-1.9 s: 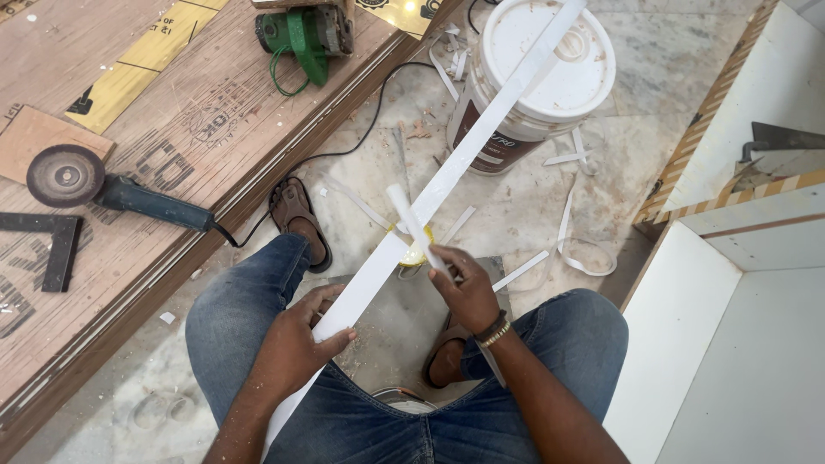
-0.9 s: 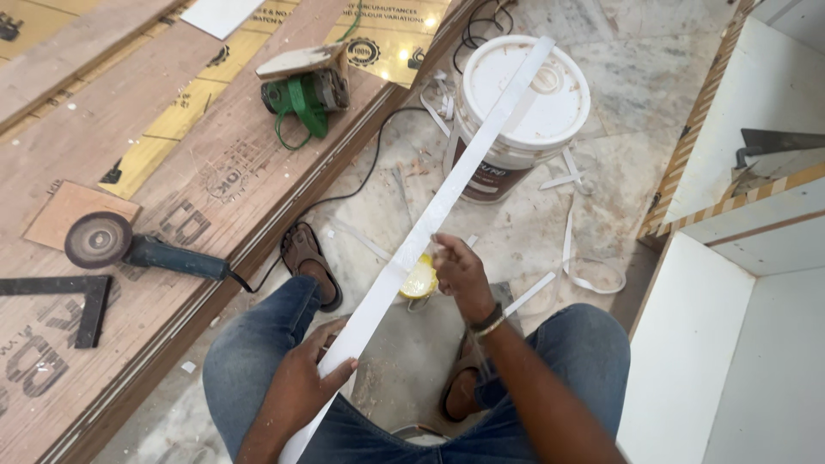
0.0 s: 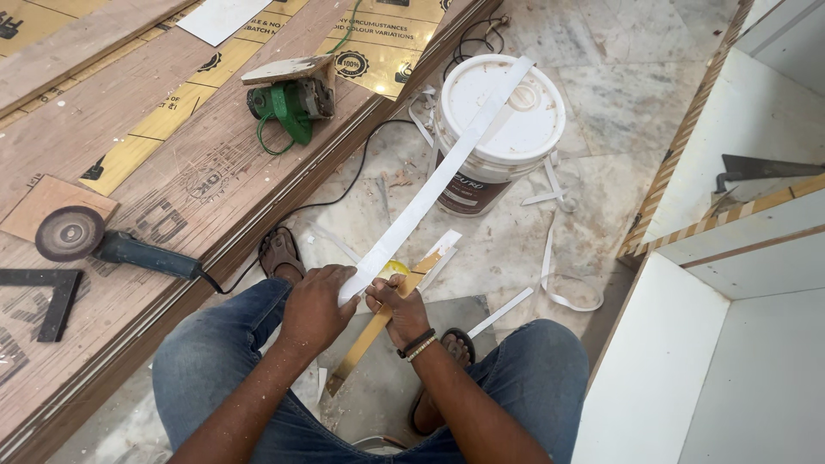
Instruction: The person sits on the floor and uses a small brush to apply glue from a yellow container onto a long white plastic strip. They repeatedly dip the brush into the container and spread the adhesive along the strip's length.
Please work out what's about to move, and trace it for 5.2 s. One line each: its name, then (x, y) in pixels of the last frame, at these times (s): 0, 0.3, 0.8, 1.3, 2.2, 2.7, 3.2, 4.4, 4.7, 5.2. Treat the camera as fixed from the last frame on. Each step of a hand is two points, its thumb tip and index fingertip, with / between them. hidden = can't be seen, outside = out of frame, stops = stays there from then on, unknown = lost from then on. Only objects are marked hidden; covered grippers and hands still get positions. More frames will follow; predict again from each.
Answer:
long white plastic strip: (384, 251) (383, 255) (355, 278) (343, 291) (347, 296) (329, 333) (344, 317) (414, 242) stops
flat yellow and white glue applicator stick: (391, 311) (392, 310) (388, 312) (383, 316) (385, 323) (392, 320) (395, 317) (453, 287) stops
thin white protective film: (348, 291) (343, 294) (334, 331) (327, 377) outside outside outside hidden hidden hidden
left hand: (357, 300)/(351, 271) (352, 300)/(345, 282) (328, 362)/(326, 346) (318, 436)/(322, 413) outside unknown
right hand: (378, 287)/(390, 285) (371, 289)/(382, 290) (368, 293)/(384, 293) (360, 301)/(376, 300) (360, 306)/(375, 304) (365, 307)/(381, 305) (368, 305)/(384, 302) (428, 277)/(435, 275) stops

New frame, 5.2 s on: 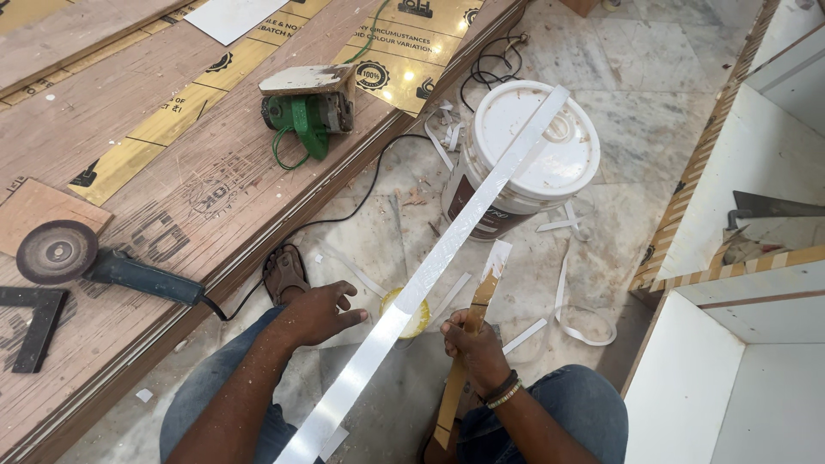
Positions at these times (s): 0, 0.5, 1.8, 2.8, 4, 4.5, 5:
long white plastic strip: (425, 280) (425, 280) (418, 290) (419, 293) (409, 315) (401, 323) (404, 321)
flat yellow and white glue applicator stick: (469, 342) (467, 341) (462, 343) (452, 335) (450, 355) (436, 437) (495, 372)
left hand: (365, 318)/(349, 296) (366, 318)/(350, 296) (379, 330)/(361, 346) (381, 356)/(366, 366) (373, 339)/(372, 349) (373, 338)/(376, 347) (368, 348)/(371, 347)
right hand: (445, 328)/(450, 324) (444, 326)/(450, 323) (444, 331)/(444, 306) (446, 331)/(449, 298) (444, 346)/(445, 323) (425, 429)/(425, 407) (478, 339)/(478, 322)

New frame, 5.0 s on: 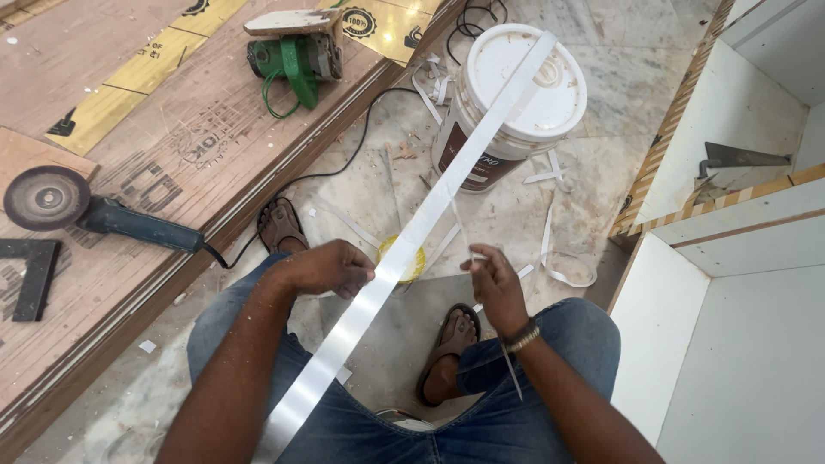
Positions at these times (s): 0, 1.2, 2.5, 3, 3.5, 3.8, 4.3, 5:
long white plastic strip: (400, 255) (396, 261) (399, 252) (402, 254) (400, 253) (403, 250) (402, 253) (412, 277)
flat yellow and white glue applicator stick: (487, 294) (455, 365) (445, 322) (467, 264) (452, 286) (516, 293) (464, 335) (484, 305)
left hand: (371, 272)/(372, 274) (374, 269)/(377, 267) (365, 264)/(376, 267) (365, 262)/(376, 267) (364, 261)/(375, 266) (367, 260)/(373, 264) (387, 219)/(374, 211) (377, 232)/(363, 215)
right hand: (473, 265)/(471, 251) (445, 337)/(438, 319) (430, 296)/(433, 277) (443, 253)/(441, 240) (442, 280)/(439, 262) (525, 264)/(510, 250) (463, 294)/(453, 291) (443, 294)/(448, 288)

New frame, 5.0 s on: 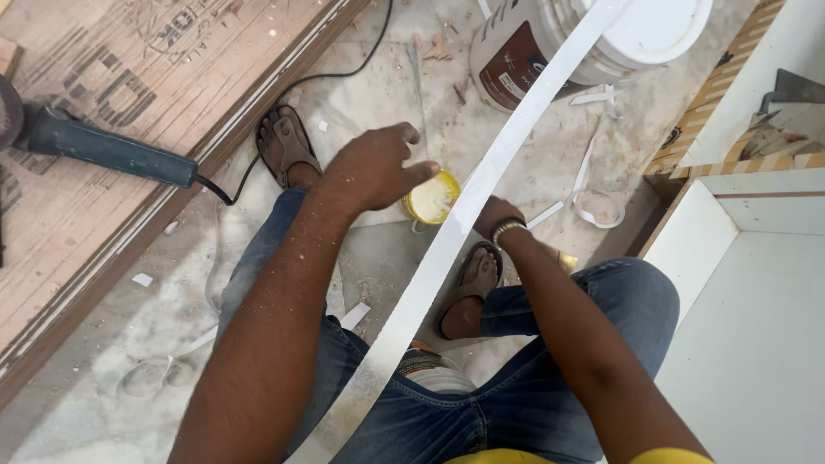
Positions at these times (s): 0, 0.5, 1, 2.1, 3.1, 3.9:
long white plastic strip: (462, 219) (485, 152) (482, 163) (495, 177) stops
flat yellow and white glue applicator stick: (516, 236) (486, 201) (476, 217) (451, 223) (457, 234) (455, 262)
right hand: (472, 221)/(476, 213) (440, 195)/(446, 187) (430, 200)/(431, 192) (436, 222)/(450, 213) (446, 228)/(451, 222) (455, 220)/(435, 229)

